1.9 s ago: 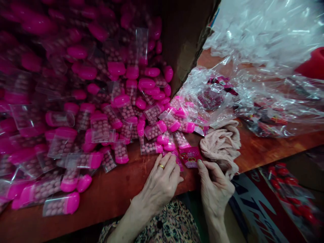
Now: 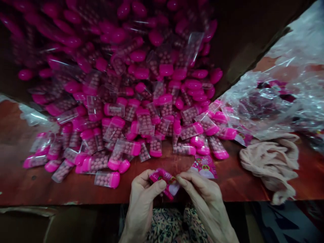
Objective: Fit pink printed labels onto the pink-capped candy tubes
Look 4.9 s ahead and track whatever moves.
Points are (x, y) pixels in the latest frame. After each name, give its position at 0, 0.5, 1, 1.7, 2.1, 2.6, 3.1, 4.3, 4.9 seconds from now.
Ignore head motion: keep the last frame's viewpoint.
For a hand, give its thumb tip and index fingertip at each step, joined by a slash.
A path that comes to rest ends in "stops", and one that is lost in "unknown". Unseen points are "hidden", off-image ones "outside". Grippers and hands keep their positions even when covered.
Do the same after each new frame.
pink printed sleeve label: (165, 183) (137, 181) (144, 171) (159, 167) (154, 165) (161, 167) (160, 168) (164, 166) (165, 164)
pink-capped candy tube: (156, 146) (159, 153) (178, 165) (185, 183) (183, 187) (181, 187) (183, 185) (174, 190) (174, 185)
left hand: (166, 179)/(161, 178) (130, 176)/(130, 172) (139, 165)/(137, 162) (156, 162)/(153, 160) (151, 160)/(150, 160) (156, 161)/(156, 163) (157, 160)/(155, 160) (161, 159)/(160, 156) (173, 172)/(164, 156)
right hand: (181, 177)/(177, 181) (166, 156)/(155, 148) (180, 172)/(174, 163) (191, 184)/(181, 178) (187, 192)/(179, 178) (186, 194)/(182, 178) (188, 192)/(182, 177) (182, 197)/(175, 181) (179, 188)/(169, 175)

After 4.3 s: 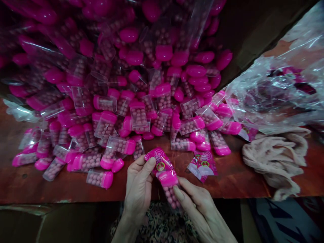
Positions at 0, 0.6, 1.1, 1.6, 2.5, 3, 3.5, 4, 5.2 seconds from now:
pink printed sleeve label: (160, 164) (161, 162) (163, 165) (163, 163) (164, 157) (164, 159) (164, 156) (171, 160) (177, 158)
pink-capped candy tube: (171, 188) (171, 184) (173, 185) (174, 183) (170, 179) (170, 181) (168, 179) (170, 180) (169, 182)
left hand: (157, 157)/(156, 154) (170, 171)/(160, 154) (174, 177)/(165, 159) (172, 175)/(171, 170) (174, 170)/(174, 172) (174, 171)/(174, 175) (168, 172)/(164, 158) (170, 177)/(159, 155) (165, 172)/(157, 159)
right hand: (179, 197)/(172, 179) (176, 187)/(165, 173) (179, 188)/(168, 174) (179, 189)/(178, 167) (176, 188)/(181, 168) (177, 183)/(179, 162) (175, 180)/(175, 163) (178, 172)/(174, 175) (173, 173)/(178, 167)

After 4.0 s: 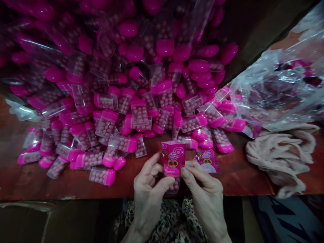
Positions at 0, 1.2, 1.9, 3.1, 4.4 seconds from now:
pink printed sleeve label: (173, 158) (179, 156) (169, 150) (165, 157) (168, 167)
pink-capped candy tube: (172, 178) (171, 179) (170, 165) (170, 172) (171, 177)
left hand: (172, 175)/(160, 153) (167, 170)/(158, 157) (166, 165)/(163, 161) (168, 164)/(170, 171) (173, 177)/(178, 169)
right hand: (180, 170)/(176, 173) (175, 171)/(179, 165) (169, 177)/(172, 172) (167, 185)/(177, 171) (174, 184)/(183, 172)

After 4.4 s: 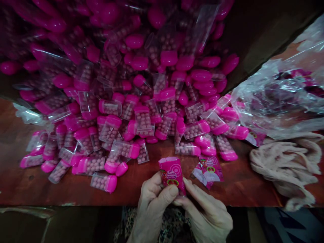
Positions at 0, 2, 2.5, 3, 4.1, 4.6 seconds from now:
pink printed sleeve label: (209, 171) (209, 171) (209, 171) (209, 171) (198, 181) (179, 181)
right hand: (178, 193)/(187, 180) (277, 177)/(277, 170) unknown

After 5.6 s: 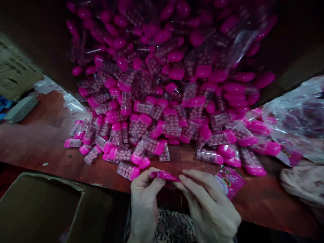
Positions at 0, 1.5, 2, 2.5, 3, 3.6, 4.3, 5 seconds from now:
pink printed sleeve label: (165, 176) (147, 163) (152, 164) (163, 163) (173, 163) (173, 163) (174, 165) (169, 168)
pink-capped candy tube: (152, 146) (193, 172) (189, 174) (193, 184) stops
left hand: (167, 174)/(166, 176) (143, 159)/(139, 160) (150, 159)/(147, 159) (162, 158)/(160, 158) (174, 162)/(171, 160) (188, 172)/(179, 158) (186, 173)/(178, 163) (184, 175)/(179, 169)
right hand: (182, 182)/(178, 181) (193, 165)/(182, 157) (190, 175)/(190, 167) (192, 185)/(197, 176) (190, 184)/(195, 174) (188, 185)/(193, 175) (188, 186)/(192, 176) (187, 187)/(191, 176)

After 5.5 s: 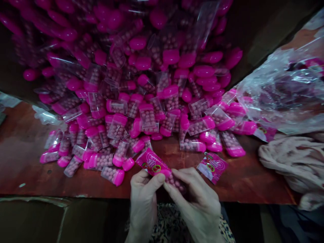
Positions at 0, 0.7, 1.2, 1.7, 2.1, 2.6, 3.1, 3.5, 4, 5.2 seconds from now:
pink printed sleeve label: (153, 164) (150, 158) (150, 162) (149, 162) (155, 162) (159, 161) (154, 161) (153, 160) (157, 156) (158, 158)
pink-capped candy tube: (173, 182) (166, 175) (165, 181) (164, 179) (170, 179) (170, 178) (165, 178) (163, 177) (164, 173) (166, 174)
left hand: (165, 173)/(162, 170) (161, 170)/(163, 168) (162, 175)/(166, 172) (159, 169)/(164, 165) (166, 173)/(173, 175) (165, 170)/(173, 169) (155, 164)/(164, 163) (151, 165)/(161, 161) (150, 166)/(156, 162) (156, 173)/(156, 177)
right hand: (168, 182)/(170, 173) (166, 182)/(166, 183) (166, 187)/(165, 184) (165, 183)/(165, 184) (168, 183)/(169, 181) (169, 183)/(168, 180) (165, 183)/(164, 184) (166, 182)/(163, 182) (167, 174)/(163, 178) (167, 178)/(166, 177)

